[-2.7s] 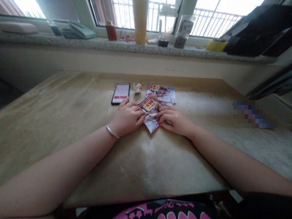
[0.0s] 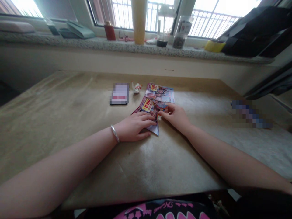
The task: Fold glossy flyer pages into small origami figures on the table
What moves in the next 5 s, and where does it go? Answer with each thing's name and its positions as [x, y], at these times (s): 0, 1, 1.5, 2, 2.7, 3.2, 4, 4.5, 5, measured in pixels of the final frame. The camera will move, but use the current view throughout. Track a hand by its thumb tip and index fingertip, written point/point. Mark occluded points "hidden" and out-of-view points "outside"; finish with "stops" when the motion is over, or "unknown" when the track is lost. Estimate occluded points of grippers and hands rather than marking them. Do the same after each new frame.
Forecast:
partly folded glossy flyer page: [151, 113] [151, 115] [151, 118] [150, 115] [148, 108] [147, 110] [148, 110] [150, 110] [149, 107]
left hand: [150, 134]/[158, 125] [150, 129]/[156, 105] [152, 127]/[154, 100] [150, 122]/[149, 96] [149, 118]/[145, 92] [150, 116]/[149, 100] [146, 113]/[150, 109] [151, 115]/[150, 107] [150, 114]/[148, 114]
right hand: [158, 112]/[161, 112] [157, 115]/[161, 118] [157, 117]/[155, 116] [157, 116]/[157, 114] [158, 117]/[157, 118] [159, 116]/[158, 118] [158, 115]/[155, 114] stops

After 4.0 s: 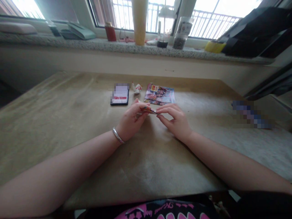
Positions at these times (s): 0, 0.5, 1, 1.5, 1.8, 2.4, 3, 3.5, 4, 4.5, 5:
partly folded glossy flyer page: [149, 111] [150, 110] [150, 108] [149, 108] [150, 108] [155, 109] [155, 109] [155, 110] [155, 110] [155, 112] [154, 120]
left hand: [147, 113]/[151, 110] [152, 116]/[151, 108] [151, 114]/[148, 114] [151, 116]/[153, 116] [152, 117]/[151, 117] [152, 116]/[149, 116] [151, 116]/[149, 116] [152, 116]/[149, 117] [151, 116]/[149, 117] [152, 117]/[149, 119] [154, 119]/[151, 121]
right hand: [158, 116]/[156, 115] [159, 115]/[159, 116] [159, 117]/[157, 116] [157, 117]/[156, 115] [158, 118]/[155, 117] [160, 117]/[158, 117] [160, 116]/[159, 116] [161, 117]/[160, 117] [162, 117]/[161, 118] [159, 118]/[158, 118] [157, 119]/[157, 121]

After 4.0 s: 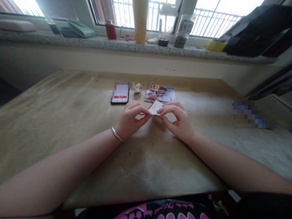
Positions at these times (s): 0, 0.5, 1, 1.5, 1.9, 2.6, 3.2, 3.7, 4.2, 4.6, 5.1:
partly folded glossy flyer page: [155, 109] [155, 111] [154, 119] [154, 119] [156, 115] [156, 116] [156, 116] [156, 115] [155, 110] stops
left hand: [152, 115]/[149, 116] [153, 116]/[149, 118] [154, 118]/[151, 120] [154, 119]/[151, 123] [153, 119]/[150, 122] [152, 118]/[149, 121] [152, 117]/[149, 120] [151, 116]/[149, 119] [145, 111]/[146, 113] [142, 110]/[145, 114] [149, 122]/[158, 120]
right hand: [162, 116]/[162, 117] [160, 117]/[159, 117] [158, 118]/[158, 121] [157, 120]/[156, 122] [161, 120]/[159, 122] [163, 119]/[162, 120] [162, 117]/[161, 118] [163, 118]/[162, 119] [163, 115]/[162, 117] [160, 117]/[158, 114] [162, 115]/[160, 108]

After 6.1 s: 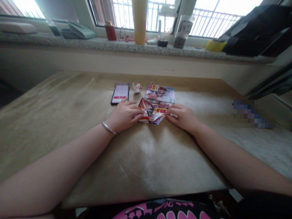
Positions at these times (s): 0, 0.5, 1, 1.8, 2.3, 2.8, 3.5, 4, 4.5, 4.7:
partly folded glossy flyer page: [153, 113] [154, 115] [153, 115] [154, 115] [153, 115] [154, 116] [151, 119] [153, 118] [154, 116] [152, 113]
left hand: [143, 116]/[143, 114] [147, 120]/[148, 117] [151, 129]/[158, 124] [152, 132]/[160, 125] [152, 133]/[160, 126] [152, 131]/[158, 124] [150, 128]/[155, 104] [153, 133]/[158, 105] [152, 129]/[156, 102] [151, 124]/[153, 98]
right hand: [166, 115]/[166, 117] [165, 118]/[164, 119] [163, 116]/[161, 117] [164, 110]/[163, 110] [162, 109]/[163, 108] [159, 114]/[160, 108] [156, 119]/[160, 114] [158, 113]/[163, 117] [160, 110]/[164, 111] [161, 111]/[165, 111]

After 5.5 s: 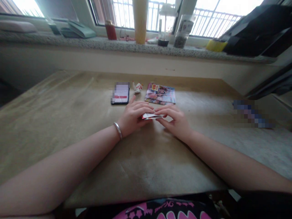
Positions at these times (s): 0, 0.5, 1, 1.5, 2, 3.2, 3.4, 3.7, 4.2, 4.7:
partly folded glossy flyer page: [152, 116] [152, 113] [153, 112] [154, 112] [153, 110] [152, 109] [152, 110] [155, 112] stops

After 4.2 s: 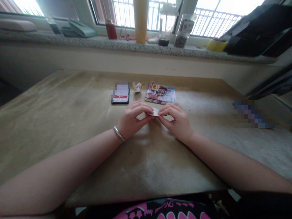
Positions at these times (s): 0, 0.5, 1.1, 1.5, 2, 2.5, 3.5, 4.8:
left hand: [154, 116]/[153, 115] [152, 113]/[152, 114] [152, 114]/[152, 115] [153, 115]/[151, 117] [154, 116]/[153, 118] [155, 118]/[152, 119] [153, 118]/[150, 120] [150, 115]/[150, 113]

